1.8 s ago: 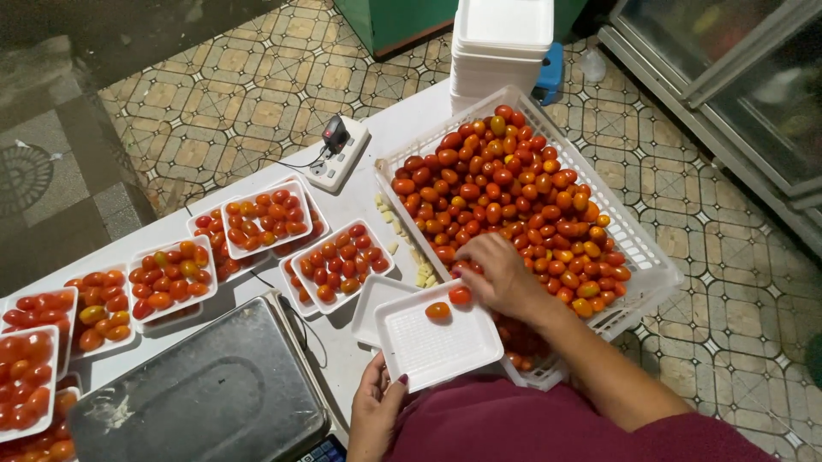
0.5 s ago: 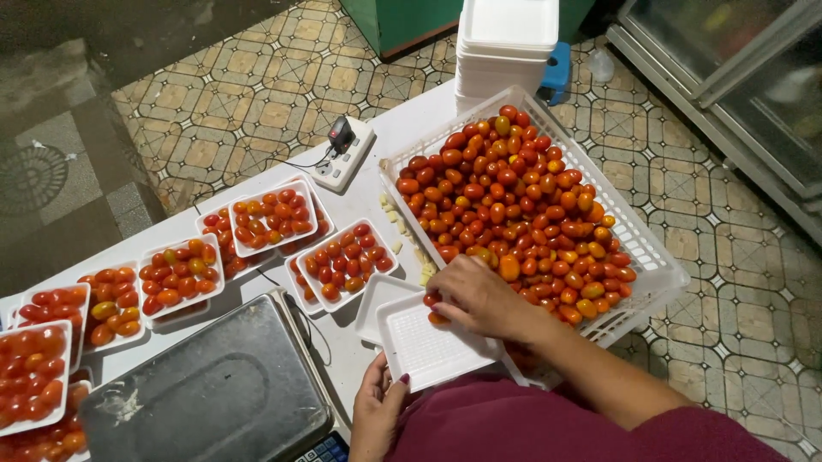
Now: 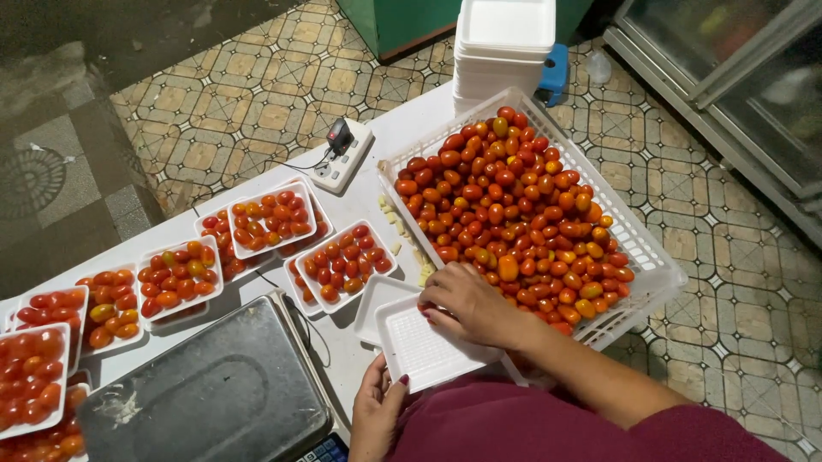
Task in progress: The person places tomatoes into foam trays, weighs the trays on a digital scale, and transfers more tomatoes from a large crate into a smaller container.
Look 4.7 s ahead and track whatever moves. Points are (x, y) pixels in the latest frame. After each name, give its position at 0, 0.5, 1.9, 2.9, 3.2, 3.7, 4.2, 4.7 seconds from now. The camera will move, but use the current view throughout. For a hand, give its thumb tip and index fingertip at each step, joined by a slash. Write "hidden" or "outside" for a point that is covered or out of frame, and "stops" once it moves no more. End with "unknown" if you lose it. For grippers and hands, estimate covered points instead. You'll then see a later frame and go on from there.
red cherry tomato: hidden hidden hidden hidden (414, 289) (412, 312) stops
right hand: (427, 316)/(422, 304) (493, 225)/(483, 211) (462, 326)/(460, 309) (449, 242)/(449, 238) (426, 296)/(419, 287) (414, 316)/(413, 306) (441, 238)/(434, 224) (439, 230)/(438, 223)

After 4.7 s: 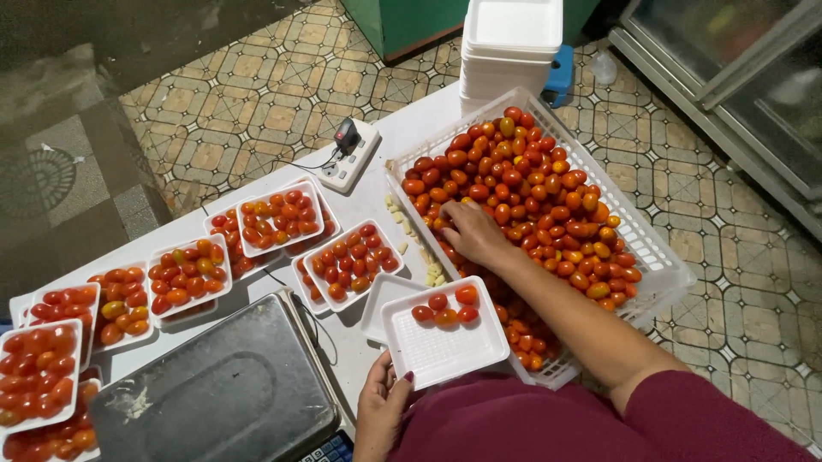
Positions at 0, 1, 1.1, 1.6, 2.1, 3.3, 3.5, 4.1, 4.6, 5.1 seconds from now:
red cherry tomato: hidden hidden hidden hidden (415, 303) (405, 332) stops
red cherry tomato: hidden hidden hidden hidden hidden hidden hidden (444, 243) (434, 282) (424, 325)
right hand: (446, 230)/(445, 223) (410, 295)/(400, 279) (428, 256)/(424, 250) (473, 243)/(472, 224) (422, 315)/(413, 297) (477, 224)/(467, 201) (478, 227)/(465, 203) (448, 254)/(443, 234) (426, 334)/(427, 333) (426, 333)/(426, 318)

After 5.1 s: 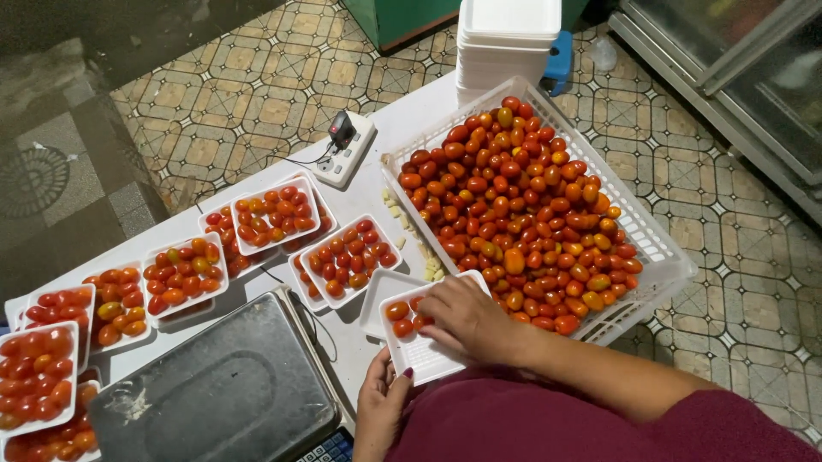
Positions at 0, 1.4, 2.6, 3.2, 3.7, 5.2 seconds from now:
right hand: (423, 329)/(422, 314) (451, 221)/(456, 207) (494, 331)/(482, 327) (482, 330)/(476, 317) (497, 258)/(491, 244) (465, 267)/(463, 259)

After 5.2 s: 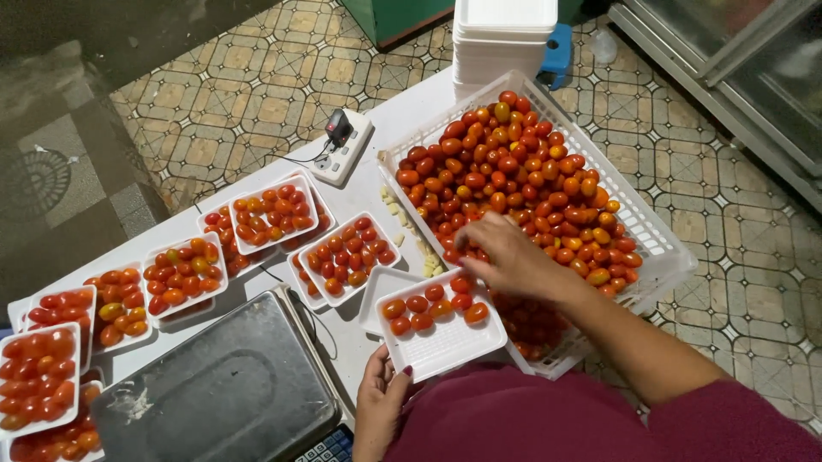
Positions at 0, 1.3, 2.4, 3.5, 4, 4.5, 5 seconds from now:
red cherry tomato: (452, 255) (452, 323) stops
yellow-green cherry tomato: hidden hidden (470, 254) (436, 339) stops
right hand: (464, 262)/(461, 254) (453, 333)/(453, 323) (476, 263)/(467, 246) (441, 354)/(435, 335) (566, 224)/(561, 202) (560, 231)/(560, 209) (502, 333)/(487, 321)

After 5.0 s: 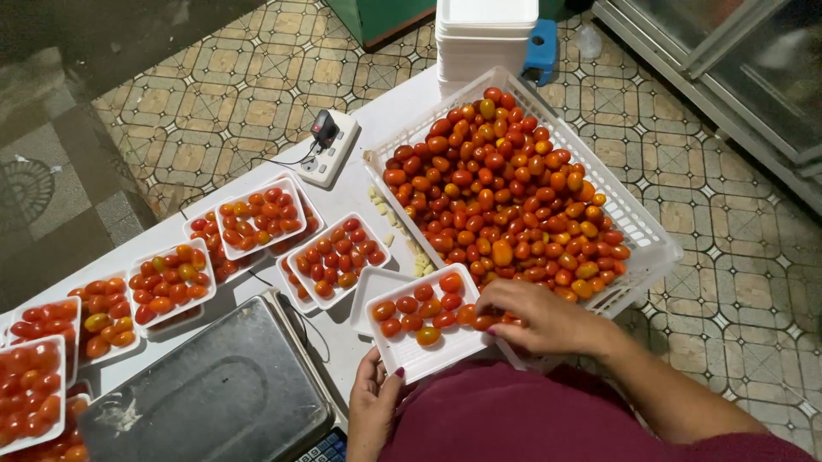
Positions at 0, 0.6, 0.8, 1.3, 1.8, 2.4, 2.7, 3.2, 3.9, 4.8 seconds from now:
red cherry tomato: (485, 322) (472, 332) stops
red cherry tomato: hidden hidden hidden hidden hidden (514, 247) (461, 329) (450, 340) stops
right hand: (490, 329)/(475, 318) (475, 339)/(471, 330) (479, 342)/(474, 333) (551, 229)/(548, 218) (553, 226)/(552, 208) (514, 257)/(509, 240) (467, 338)/(458, 325) (453, 345)/(448, 335) (526, 252)/(516, 238) (518, 255)/(516, 237)

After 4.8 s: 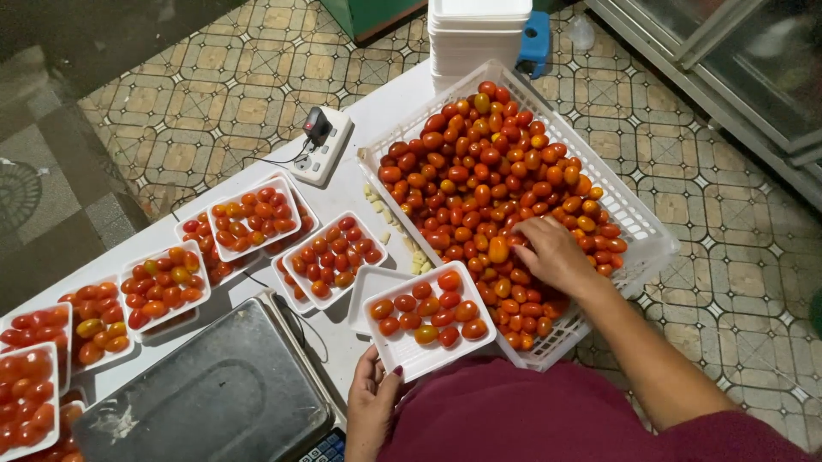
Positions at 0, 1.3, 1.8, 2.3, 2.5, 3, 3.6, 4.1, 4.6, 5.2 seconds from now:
orange-red cherry tomato: hidden hidden hidden hidden hidden hidden (448, 286) hidden hidden (433, 352)
right hand: (515, 250)/(512, 232) (396, 338)/(402, 338) (408, 327)/(404, 302) (538, 222)/(534, 216) (542, 224)/(532, 213) (548, 228)/(524, 221) (453, 298)/(450, 286) (432, 348)/(430, 353) (429, 371)/(435, 356) (521, 225)/(517, 216)

